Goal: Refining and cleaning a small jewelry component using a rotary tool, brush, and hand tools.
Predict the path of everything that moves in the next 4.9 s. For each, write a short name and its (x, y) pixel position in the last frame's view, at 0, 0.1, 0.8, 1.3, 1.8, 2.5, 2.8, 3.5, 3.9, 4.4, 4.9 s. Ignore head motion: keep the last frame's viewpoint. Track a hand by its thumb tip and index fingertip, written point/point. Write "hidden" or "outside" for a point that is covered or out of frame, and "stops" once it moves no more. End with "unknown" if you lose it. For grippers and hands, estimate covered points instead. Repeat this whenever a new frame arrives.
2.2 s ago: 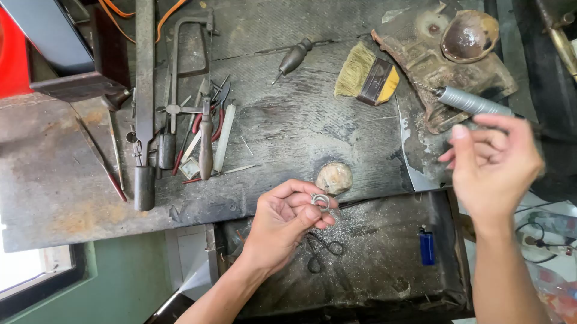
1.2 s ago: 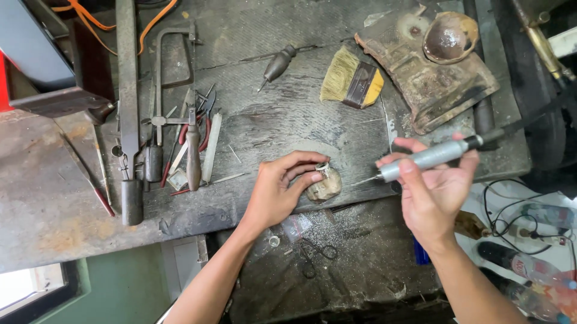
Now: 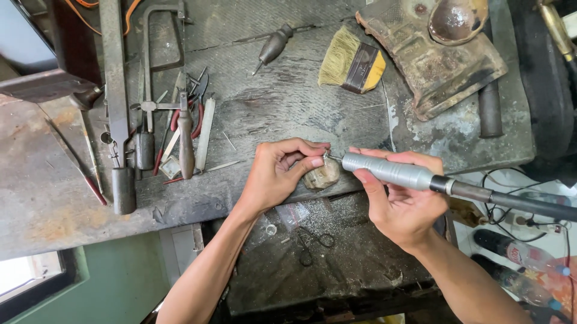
silver ring: (325, 154) (325, 155) (325, 155) (325, 154) (321, 152) (312, 146) (313, 146) (321, 154) stops
silver rotary tool handpiece: (392, 172) (392, 168) (407, 169) (426, 160) (412, 154) (409, 157) (409, 157) (410, 166) (409, 171) (402, 173) (401, 172)
left hand: (323, 161)/(322, 161) (323, 161)/(322, 160) (320, 162)/(320, 157) (318, 160)/(323, 156) (318, 159)/(319, 143) (301, 142)/(311, 137) (297, 139)/(313, 137) (320, 163)/(323, 147) (319, 161)/(322, 152) stops
right hand: (357, 173)/(390, 158) (357, 170)/(389, 154) (378, 172)/(412, 156) (412, 162)/(435, 151) (413, 153)/(429, 140) (405, 158)/(425, 144) (406, 156)/(425, 143) (396, 166)/(423, 154) (389, 174)/(420, 164) (381, 177)/(415, 169) (380, 175)/(413, 167)

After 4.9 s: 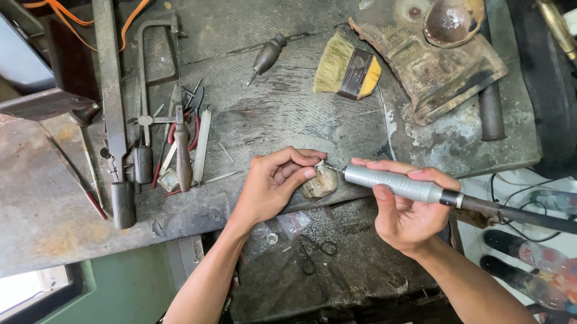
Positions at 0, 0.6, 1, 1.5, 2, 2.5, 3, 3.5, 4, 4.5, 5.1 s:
right hand: (374, 187)/(408, 178) (372, 186)/(408, 177) (364, 179)/(398, 169) (360, 180)/(393, 166) (357, 182)/(392, 165) (356, 182)/(388, 166) (371, 183)/(404, 170) (386, 187)/(415, 177) (373, 184)/(402, 171) (363, 177)/(388, 162) (372, 180)/(401, 165)

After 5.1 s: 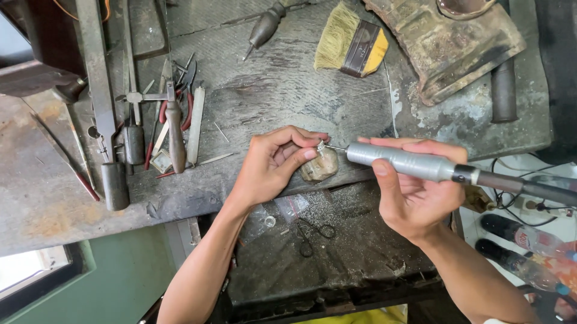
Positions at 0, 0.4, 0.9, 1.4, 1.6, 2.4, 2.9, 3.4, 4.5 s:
silver rotary tool handpiece: (402, 162) (395, 162) (394, 156) (396, 156) (394, 156) (389, 156) (390, 160) (405, 163) (390, 163)
right hand: (376, 163)/(408, 147) (372, 164)/(403, 151) (372, 158)/(400, 144) (374, 159)/(403, 146) (373, 157)/(402, 145) (359, 159)/(392, 142) (359, 160)/(392, 146) (377, 163)/(407, 149) (356, 162)/(388, 149)

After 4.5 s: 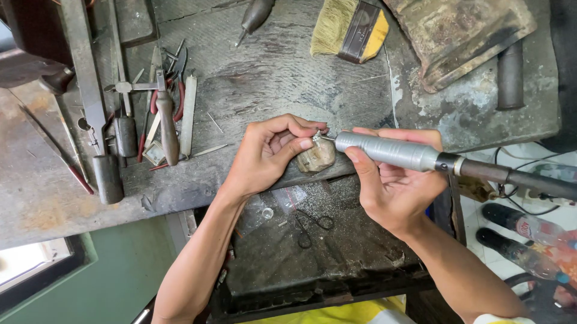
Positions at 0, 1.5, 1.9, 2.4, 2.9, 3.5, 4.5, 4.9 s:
silver ring: (316, 136) (317, 135) (317, 135) (318, 136) (318, 136) (316, 136) (305, 171) (306, 179)
silver rotary tool handpiece: (389, 151) (392, 151) (390, 151) (387, 148) (386, 145) (445, 108) (422, 115) (412, 118)
wide brush with yellow stub handle: (350, 29) (350, 29) (350, 29) (350, 29) (350, 29) hidden (346, 21) (366, 62)
left hand: (312, 141)/(310, 142) (311, 142)/(309, 139) (311, 144)/(309, 141) (313, 142)/(309, 144) (313, 142)/(309, 144) (308, 141)/(311, 138) (292, 163)/(290, 177) (306, 193)/(302, 165)
right hand: (353, 151)/(387, 136) (364, 154)/(386, 135) (362, 153)/(386, 139) (347, 150)/(369, 132) (345, 149)/(368, 128) (437, 108)/(425, 105) (344, 56)/(357, 7) (404, 59)/(385, 57)

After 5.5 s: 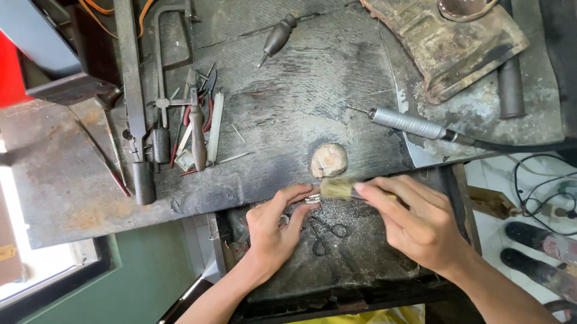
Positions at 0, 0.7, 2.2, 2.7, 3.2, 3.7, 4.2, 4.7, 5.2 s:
silver ring: (312, 199) (318, 201) (313, 214) (327, 238) (317, 235) (327, 238) (323, 224) (319, 207) (314, 189)
wide brush with yellow stub handle: (353, 190) (357, 135) (390, 209) (339, 189) (284, 157) (284, 117) (279, 206) (324, 212) (363, 231)
left hand: (312, 201)/(307, 189) (319, 208)/(319, 209) (311, 215)/(314, 212) (329, 241)/(326, 238) (325, 242)/(321, 234) (334, 245)/(331, 236) (321, 242)/(319, 235) (302, 217)/(301, 203) (314, 194)/(305, 176)
right hand: (374, 190)/(360, 186) (392, 134)/(354, 130) (392, 220)/(394, 203) (340, 198)/(345, 179) (321, 151)/(296, 161) (284, 125)/(294, 111) (317, 224)/(303, 212) (339, 218)/(334, 197) (372, 241)/(372, 211)

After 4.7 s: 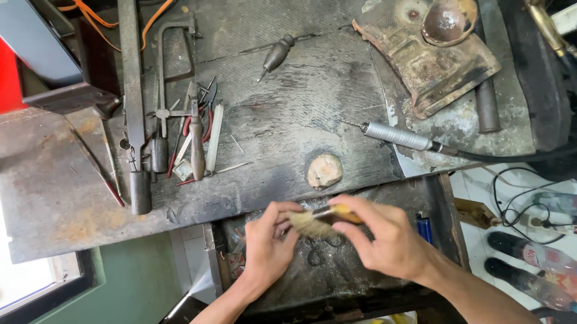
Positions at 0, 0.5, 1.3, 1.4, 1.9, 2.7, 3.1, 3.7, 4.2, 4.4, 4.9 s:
silver ring: (317, 215) (313, 197) (319, 186) (319, 187) (322, 179) (319, 140) (316, 143) (318, 147) (317, 146) (318, 147) (295, 161)
wide brush with yellow stub handle: (323, 219) (358, 240) (330, 255) stops
left hand: (300, 225)/(300, 212) (313, 201)/(305, 185) (321, 192)/(307, 171) (322, 193)/(310, 172) (330, 191)/(313, 168) (327, 150)/(315, 127) (325, 152)/(311, 129) (326, 156)/(320, 141) (323, 154)/(316, 144) (326, 154)/(316, 144) (303, 165)/(296, 159)
right hand: (337, 225)/(332, 204) (366, 249)/(366, 220) (337, 250)/(333, 232) (339, 243)/(336, 227) (349, 210)/(354, 204) (354, 188)/(356, 182) (357, 190)/(358, 183) (391, 153)/(402, 129) (383, 139)/(389, 122) (380, 140)/(386, 123) (381, 144)/(387, 126)

